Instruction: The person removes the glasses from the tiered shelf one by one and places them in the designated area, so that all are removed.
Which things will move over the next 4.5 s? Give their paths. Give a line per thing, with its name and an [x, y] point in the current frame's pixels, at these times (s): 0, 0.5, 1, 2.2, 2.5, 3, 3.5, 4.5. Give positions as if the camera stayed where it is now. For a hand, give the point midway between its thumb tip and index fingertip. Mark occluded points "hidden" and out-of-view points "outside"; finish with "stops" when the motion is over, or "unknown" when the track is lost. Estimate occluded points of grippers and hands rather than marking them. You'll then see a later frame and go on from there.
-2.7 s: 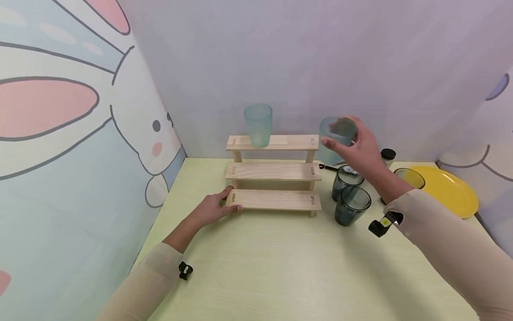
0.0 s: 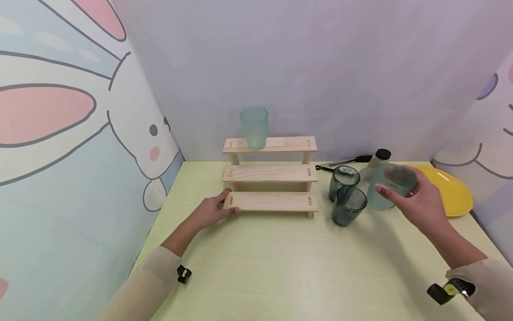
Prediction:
frosted teal glass: [390, 186] [389, 196] [385, 205] [380, 208] [379, 207] [379, 209] [379, 208] [374, 206]
right hand: [393, 180] [390, 191] [389, 201] [382, 204] [384, 204] [385, 204] [385, 203] [379, 177]

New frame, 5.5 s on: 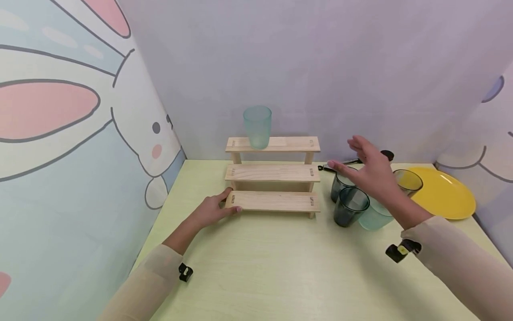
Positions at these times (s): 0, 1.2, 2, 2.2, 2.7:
right hand: [345, 149] [299, 133] [275, 129] [269, 129] [260, 119]

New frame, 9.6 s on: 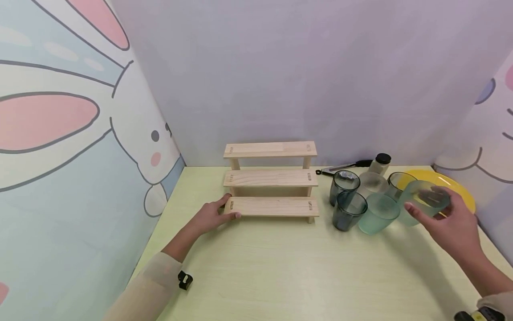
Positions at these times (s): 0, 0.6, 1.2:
frosted teal glass: [420, 202] [413, 214] [409, 217]
right hand: [427, 199] [419, 211] [417, 213]

